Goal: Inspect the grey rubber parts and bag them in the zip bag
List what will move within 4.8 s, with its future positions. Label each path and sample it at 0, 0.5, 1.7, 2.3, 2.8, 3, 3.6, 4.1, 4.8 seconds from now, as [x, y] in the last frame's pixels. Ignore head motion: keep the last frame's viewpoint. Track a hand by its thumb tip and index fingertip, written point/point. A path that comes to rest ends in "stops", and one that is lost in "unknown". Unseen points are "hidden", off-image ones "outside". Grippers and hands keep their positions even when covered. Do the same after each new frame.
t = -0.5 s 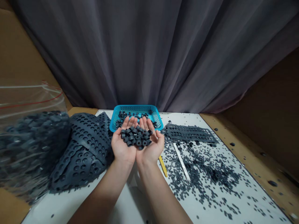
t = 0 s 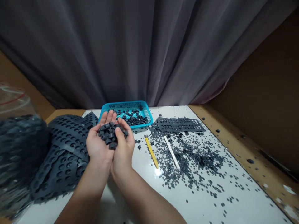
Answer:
handful of grey rubber parts: [111, 134] [116, 137] [120, 135] [123, 135] [121, 134] [118, 135] [114, 133] [114, 133] [108, 132]
left hand: [100, 123]/[103, 113] [94, 127]/[99, 111] [97, 125]/[107, 108] [118, 129]/[119, 120] [116, 128]/[118, 117] [114, 128]/[114, 121] [107, 126]/[110, 116] [106, 124]/[111, 113] [98, 125]/[99, 119]
right hand: [118, 128]/[121, 120] [140, 125]/[130, 115] [149, 122]/[133, 110] [139, 122]/[130, 114] [151, 124]/[139, 112] [149, 124]/[138, 114] [137, 127]/[129, 116] [128, 127]/[125, 115] [132, 129]/[125, 123]

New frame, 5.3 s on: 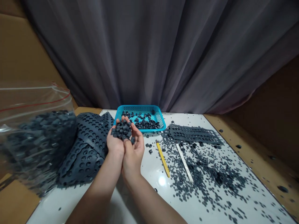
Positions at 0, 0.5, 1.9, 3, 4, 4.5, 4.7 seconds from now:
handful of grey rubber parts: [123, 131] [121, 131] [117, 144] stops
small grey rubber part: hidden hidden hidden [148, 159] [158, 151] [163, 148] [171, 152]
left hand: [117, 126]/[117, 121] [115, 127]/[115, 121] [114, 138]/[111, 132] [117, 140]/[115, 133] [113, 139]/[112, 132] stops
right hand: [126, 139]/[133, 126] [132, 135]/[134, 125] unknown

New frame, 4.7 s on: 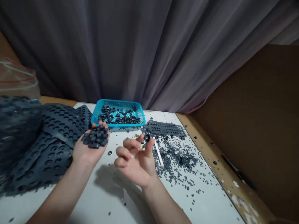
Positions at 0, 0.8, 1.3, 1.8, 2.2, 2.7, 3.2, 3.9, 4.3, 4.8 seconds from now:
small grey rubber part: [147, 138] outside hidden hidden hidden hidden hidden hidden hidden hidden
small grey rubber part: hidden hidden hidden hidden [131, 139] [131, 141] [131, 133] [129, 141] [158, 139] [148, 140]

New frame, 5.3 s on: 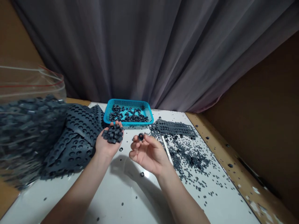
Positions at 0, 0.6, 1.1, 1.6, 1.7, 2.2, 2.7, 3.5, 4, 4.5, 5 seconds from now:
handful of grey rubber parts: [113, 134] [114, 134] [113, 134] [109, 131] [102, 129] [100, 128] [102, 129] stops
small grey rubber part: [141, 137] [139, 141] [139, 142] [144, 132] [149, 132] hidden hidden hidden hidden hidden hidden
small grey rubber part: [142, 174] [142, 174] [142, 174] [142, 174] [142, 174] [141, 174] [135, 155] [146, 153] [142, 147] hidden hidden
small grey rubber part: [121, 149] [121, 149] [121, 149] [121, 149] [121, 149] [121, 149] [121, 149] [121, 149] [121, 149] [122, 149] [136, 142]
left hand: [110, 129]/[110, 124] [110, 130]/[111, 124] [111, 130]/[111, 125] [105, 129]/[106, 122] [98, 127]/[98, 120] [95, 127]/[96, 119] [97, 127]/[98, 119] stops
right hand: [144, 136]/[142, 139] [139, 146]/[141, 135] [138, 150]/[144, 136] [145, 135]/[144, 131] [149, 134]/[148, 130] [144, 179]/[144, 170] [137, 158]/[137, 152] [155, 153]/[147, 148] [145, 148]/[146, 144] [121, 151]/[119, 150] [140, 142]/[135, 138]

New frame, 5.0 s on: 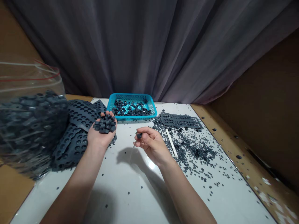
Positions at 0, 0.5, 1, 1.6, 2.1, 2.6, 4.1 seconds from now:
small grey rubber part: [139, 136] [152, 148] [147, 152] [156, 139] [159, 139] hidden [159, 145]
right hand: [142, 135]/[138, 131] [152, 153]/[144, 143] [138, 158]/[141, 147] [165, 129]/[147, 141] [163, 138]/[150, 140] [146, 136]/[143, 131] [158, 149]/[148, 142]

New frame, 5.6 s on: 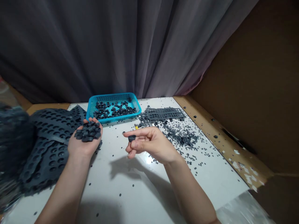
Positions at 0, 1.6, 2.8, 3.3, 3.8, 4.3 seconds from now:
handful of grey rubber parts: [88, 131] [88, 134] hidden [87, 132] [94, 134] [98, 135]
small grey rubber part: [132, 138] outside hidden hidden hidden hidden

